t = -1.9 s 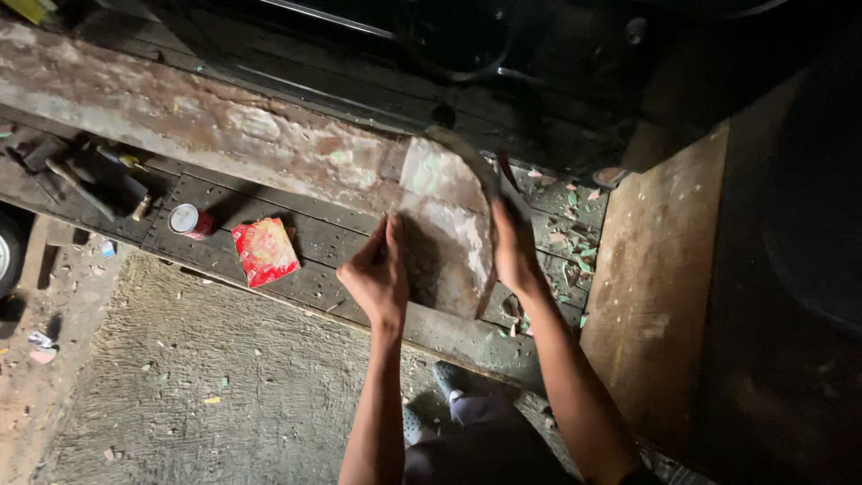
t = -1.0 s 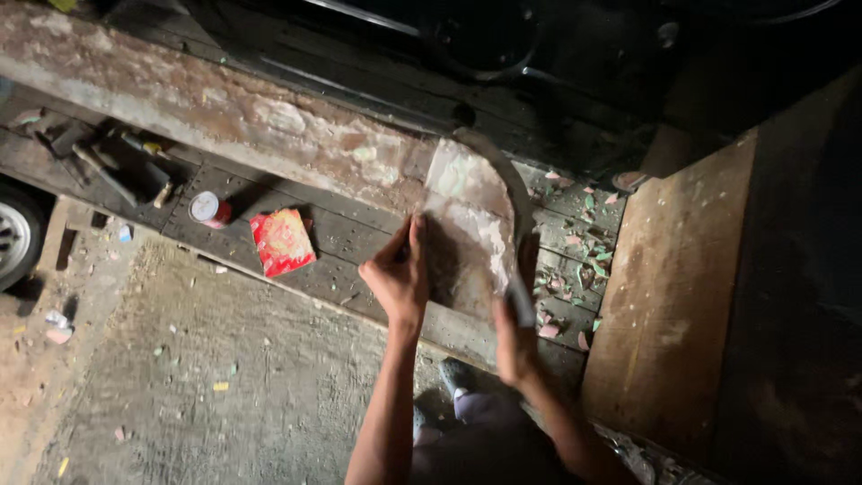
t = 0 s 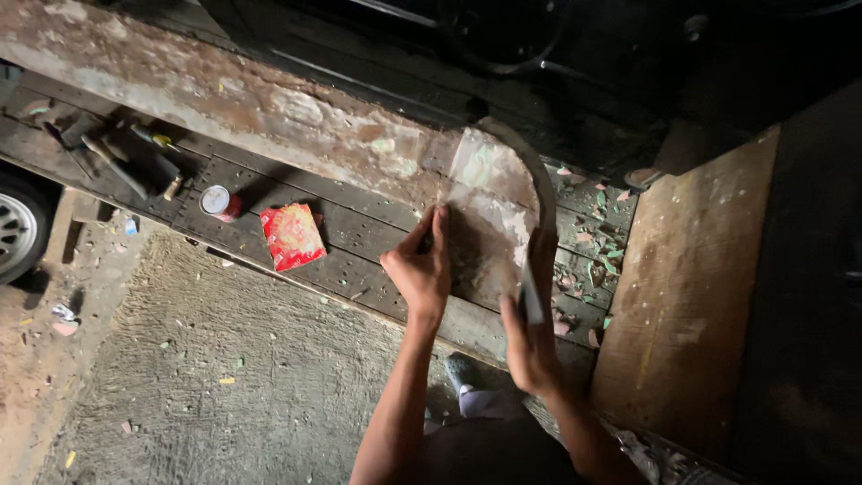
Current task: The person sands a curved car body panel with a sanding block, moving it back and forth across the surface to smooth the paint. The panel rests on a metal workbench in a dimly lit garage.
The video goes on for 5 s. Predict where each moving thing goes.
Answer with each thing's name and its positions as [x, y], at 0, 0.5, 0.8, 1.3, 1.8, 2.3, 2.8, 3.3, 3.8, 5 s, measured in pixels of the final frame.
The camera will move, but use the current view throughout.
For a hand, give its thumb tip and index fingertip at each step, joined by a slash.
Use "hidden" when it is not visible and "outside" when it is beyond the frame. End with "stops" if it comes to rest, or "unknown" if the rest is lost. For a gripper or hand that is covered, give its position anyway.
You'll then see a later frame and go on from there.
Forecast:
long rusty car body panel with curved end: [342, 136] [337, 146] [338, 143] [336, 146] [335, 140] [338, 141] [327, 150] [318, 168] [333, 167] [330, 179]
grey sandpaper piece: [531, 295] [544, 240] [540, 279] [532, 281] [552, 236] [526, 295] [538, 208] [529, 275] [573, 256] [551, 274]
left hand: [439, 212]/[425, 203] [434, 220]/[422, 211] [435, 219]/[424, 211] [433, 213]/[422, 206] [438, 210]/[427, 202] [435, 215]/[423, 207] [424, 240]/[414, 229] [415, 269]/[404, 258] [423, 268]/[412, 259] [416, 283]/[407, 272]
right hand: [516, 287]/[545, 230] [529, 246]/[523, 239] [528, 262]/[533, 235] [518, 273]/[545, 238] [540, 248]/[531, 245] [525, 261]/[535, 260] [525, 232]/[544, 195] [509, 259]/[499, 197] [564, 246]/[529, 212] [554, 297]/[532, 253]

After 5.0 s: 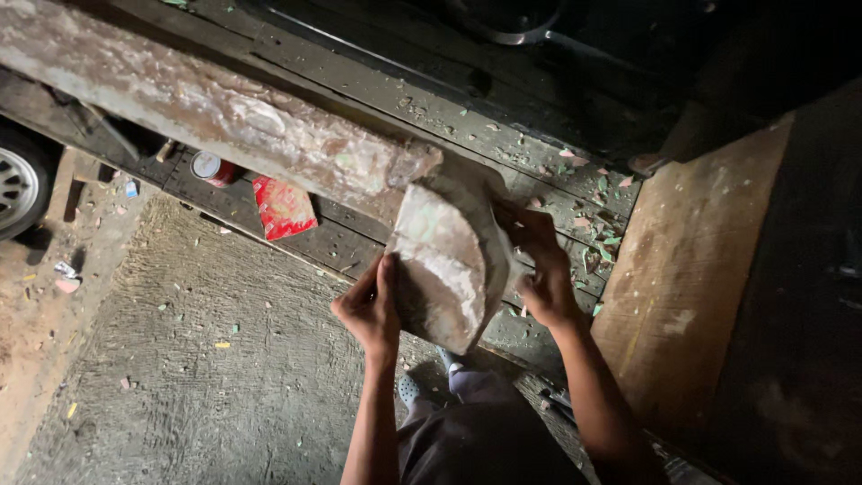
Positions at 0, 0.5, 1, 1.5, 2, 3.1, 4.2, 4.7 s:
long rusty car body panel with curved end: [299, 147] [300, 154] [307, 142] [299, 153] [294, 154] [298, 146] [299, 127] [306, 112]
grey sandpaper piece: [519, 256] [545, 229] [505, 249] [479, 221] [449, 185] [443, 176] [477, 252] [501, 174]
left hand: [386, 258]/[378, 247] [387, 267]/[379, 255] [392, 256]/[385, 241] [385, 263]/[377, 252] [388, 261]/[381, 249] [390, 252]/[383, 243] [389, 228]/[382, 218] [397, 206]/[391, 195]
right hand: [518, 279]/[502, 234] [542, 233]/[531, 222] [496, 230]/[501, 164] [464, 215]/[462, 155] [447, 210]/[435, 155] [453, 204]/[437, 153] [469, 252]/[501, 192] [491, 203]/[509, 148]

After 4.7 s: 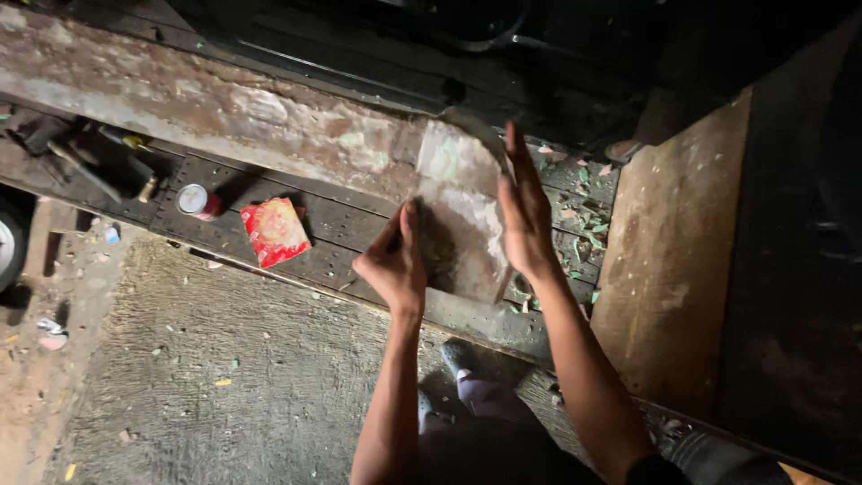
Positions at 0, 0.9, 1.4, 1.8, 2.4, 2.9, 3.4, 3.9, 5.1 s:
long rusty car body panel with curved end: [310, 131] [319, 122] [334, 100] [329, 85] [325, 69] [316, 72] [320, 74] [321, 74] [314, 89]
grey sandpaper piece: [506, 168] [522, 195] [525, 249] [512, 239] [516, 217] [514, 218] [540, 191] [523, 212] [520, 210]
left hand: [406, 212]/[398, 202] [412, 204]/[402, 195] [452, 180]/[413, 159] [448, 164]/[414, 150] [438, 140]/[407, 128] [434, 150]/[406, 138] [439, 142]/[409, 129] [437, 149]/[412, 139] [437, 169]/[409, 150]
right hand: [502, 197]/[509, 144] [508, 203]/[532, 152] [523, 232]/[535, 178] [515, 218]/[540, 169] [516, 226]/[509, 231] [512, 212]/[513, 195] [535, 202]/[540, 194] [523, 226]/[537, 201] [515, 207]/[532, 161]

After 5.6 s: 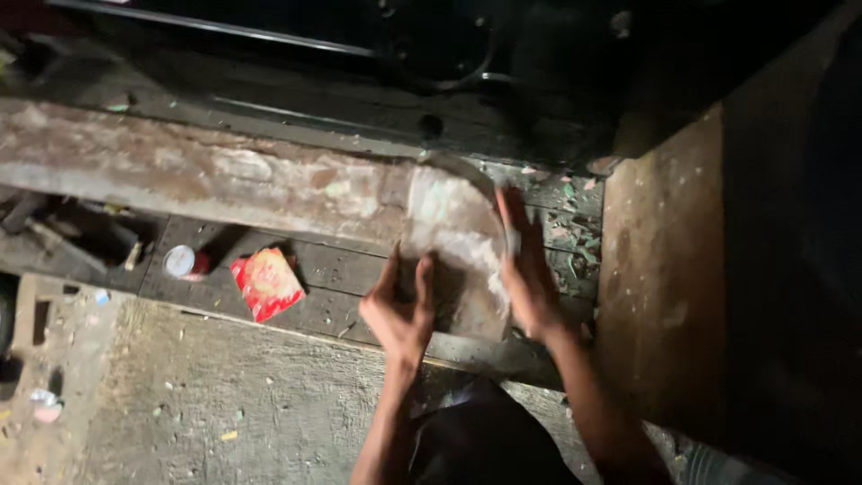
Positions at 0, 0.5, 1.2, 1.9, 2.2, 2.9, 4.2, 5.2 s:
long rusty car body panel with curved end: [295, 186] [300, 184] [309, 178] [337, 118] [352, 81] outside [460, 24] [456, 54]
grey sandpaper piece: [510, 238] [486, 173] [534, 220] [478, 116] [525, 128] [545, 79] [652, 97] [621, 212]
left hand: [425, 263]/[395, 247] [431, 258]/[399, 240] [450, 265]/[422, 246] [475, 199]/[450, 183] [484, 161]/[456, 145] [491, 65]/[463, 55] [554, 88]/[521, 82] [544, 114]/[510, 109]
right hand: [506, 242]/[496, 182] [496, 200]/[474, 150] [514, 207]/[488, 153] [478, 142]/[472, 77] [517, 135]/[515, 72] [544, 72]/[561, 20] [653, 115]/[649, 90] [630, 197]/[626, 170]

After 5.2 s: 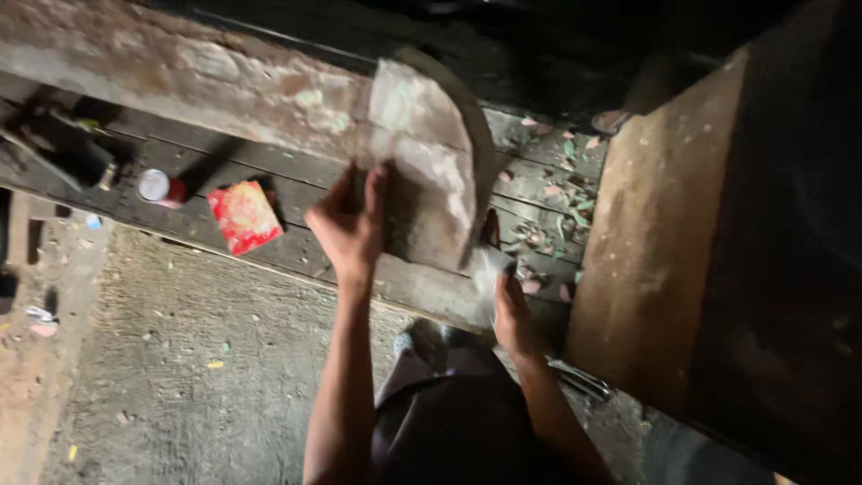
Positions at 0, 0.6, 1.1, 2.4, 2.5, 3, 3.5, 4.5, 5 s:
long rusty car body panel with curved end: [261, 92] [259, 94] [198, 23] outside outside outside stops
grey sandpaper piece: [489, 271] [493, 205] [412, 192] [443, 115] [455, 114] [456, 115] [439, 159] [443, 168] [461, 86]
left hand: [378, 168]/[353, 152] [405, 199]/[360, 148] [352, 126]/[315, 74] [348, 73]/[319, 29] [349, 75]/[319, 29] [344, 63]/[313, 14] [341, 63]/[311, 19] [338, 59]/[312, 16] [337, 59]/[309, 7]
right hand: [498, 257]/[503, 223] [484, 223]/[485, 191] [410, 175]/[438, 129] [431, 132]/[445, 103] [445, 136]/[446, 144] [448, 122]/[436, 138] [447, 119]/[441, 134] [447, 159]/[454, 137] [457, 118]/[454, 98]

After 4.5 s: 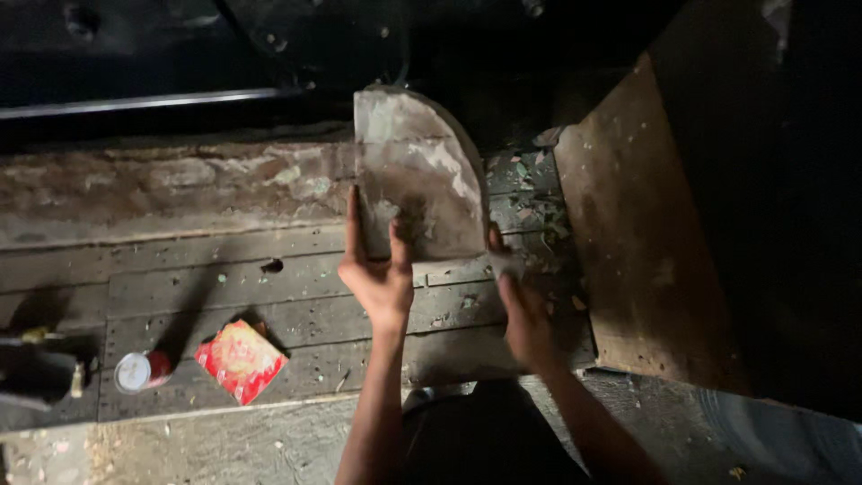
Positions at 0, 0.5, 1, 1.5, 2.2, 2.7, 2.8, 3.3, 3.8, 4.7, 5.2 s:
long rusty car body panel with curved end: [244, 183] [243, 185] [251, 185] [247, 180] [239, 171] [217, 192] [210, 204] [184, 233] [212, 242] [188, 240] [174, 248]
grey sandpaper piece: [504, 264] [503, 188] [508, 206] [502, 229] [466, 219] [453, 234] [445, 206] [461, 316] [471, 261] [457, 282] [490, 251]
left hand: [396, 219]/[352, 187] [396, 220]/[353, 183] [399, 219]/[356, 186] [396, 211]/[355, 179] [390, 207]/[346, 175] [384, 234]/[339, 200] [381, 246]/[336, 209] [372, 284]/[327, 245] [401, 296]/[354, 260] [375, 296]/[333, 257] [371, 314]/[328, 274]
right hand: [507, 255]/[499, 230] [517, 221]/[494, 199] [501, 220]/[494, 223] [505, 230]/[506, 261] [470, 223]/[459, 180] [455, 241]/[441, 196] [455, 238]/[446, 194] [459, 301]/[447, 255] [489, 285]/[472, 242] [469, 299]/[441, 259] [472, 265]/[474, 269]

